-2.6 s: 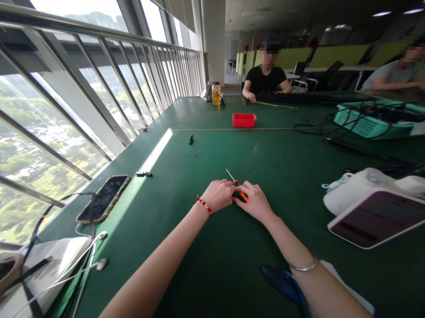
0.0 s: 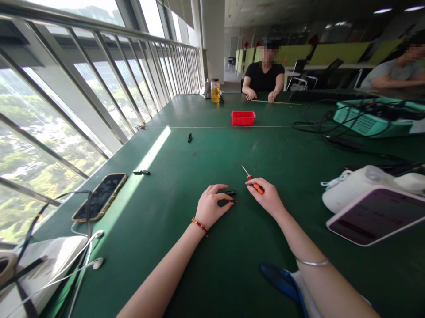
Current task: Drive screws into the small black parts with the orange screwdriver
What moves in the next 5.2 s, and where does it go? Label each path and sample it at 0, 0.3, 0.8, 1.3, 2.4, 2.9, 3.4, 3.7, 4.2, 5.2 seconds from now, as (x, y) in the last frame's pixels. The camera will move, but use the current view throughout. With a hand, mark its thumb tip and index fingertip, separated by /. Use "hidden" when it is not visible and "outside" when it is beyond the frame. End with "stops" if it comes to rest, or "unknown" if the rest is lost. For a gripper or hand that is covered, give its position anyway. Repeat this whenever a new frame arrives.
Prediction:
orange-handled screwdriver: (254, 183) (252, 183) (252, 183) (251, 184) (259, 181) (267, 176) (250, 172) (248, 173) (247, 173) (246, 177)
small black part: (230, 194) (228, 195) (159, 194) (154, 194) (213, 195) (225, 195) stops
left hand: (231, 203)/(232, 202) (230, 199)/(231, 198) (161, 197)/(159, 197) (159, 194)/(156, 194) (215, 197)/(214, 195) (227, 198)/(227, 194) stops
right hand: (249, 187)/(246, 186) (248, 187)/(245, 188) (248, 188)/(244, 189) (247, 188)/(244, 189) (254, 184)/(252, 177) (262, 175)/(268, 176) (245, 171)/(253, 170) (244, 172)/(251, 171) (242, 169)/(249, 172) (246, 168)/(244, 170)

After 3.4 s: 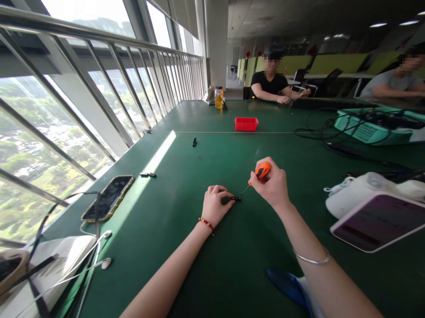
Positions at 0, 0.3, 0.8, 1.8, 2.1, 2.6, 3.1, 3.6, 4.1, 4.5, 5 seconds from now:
orange-handled screwdriver: (256, 176) (255, 177) (253, 177) (253, 181) stops
right hand: (251, 175)/(259, 174) (250, 176)/(258, 175) (248, 173)/(255, 176) (253, 172)/(250, 174) (252, 173)/(248, 163) (253, 175)/(250, 172) (252, 176)/(252, 173) (246, 176)/(250, 177) (246, 177)/(250, 173) stops

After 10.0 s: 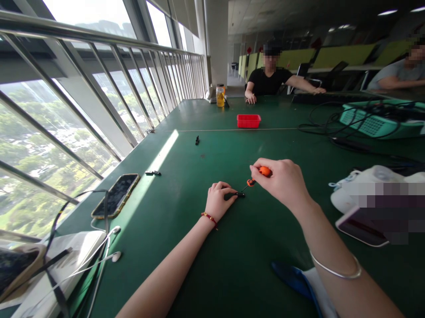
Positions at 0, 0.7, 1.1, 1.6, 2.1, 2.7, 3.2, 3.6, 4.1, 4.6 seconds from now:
orange-handled screwdriver: (256, 178) (250, 180) (250, 180) (247, 175) (247, 177) (249, 180) (248, 179) stops
right hand: (251, 169)/(255, 177) (246, 173)/(249, 179) (243, 171)/(250, 180) (245, 171)/(247, 168) (245, 173)/(247, 173) (242, 173)/(245, 176) (244, 174)/(245, 170) (243, 176)/(246, 170) (241, 177)/(246, 164) (240, 177)/(245, 165)

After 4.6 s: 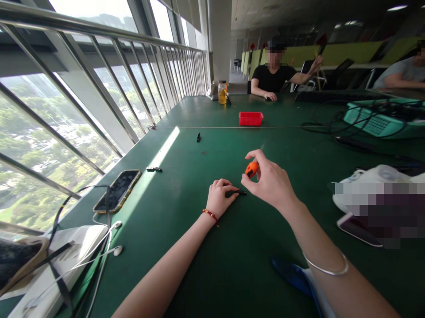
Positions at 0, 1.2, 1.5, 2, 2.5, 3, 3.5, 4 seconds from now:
right hand: (242, 174)/(247, 162) (246, 170)/(249, 165) (243, 169)/(249, 172) (241, 173)/(248, 173) (244, 171)/(248, 168) (238, 175)/(246, 166) (240, 174)/(248, 163) (241, 175)/(247, 169)

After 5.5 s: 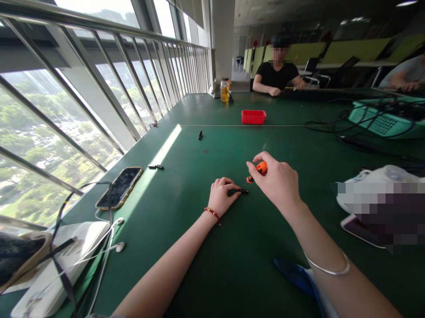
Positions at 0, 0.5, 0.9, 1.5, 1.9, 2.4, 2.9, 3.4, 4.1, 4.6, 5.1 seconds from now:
orange-handled screwdriver: (255, 174) (254, 173) (254, 177) (256, 186) (252, 186) (252, 189) (252, 189) (252, 188) (275, 187) (279, 185) (277, 188)
right hand: (248, 165)/(254, 161) (246, 166)/(252, 164) (245, 169)/(249, 176) (251, 196)/(251, 191) (250, 193)/(249, 193) (249, 196)/(248, 195) (250, 196)/(248, 195) (249, 196)/(248, 195) (273, 185)/(271, 185) (279, 181)/(276, 184) (278, 178)/(273, 188)

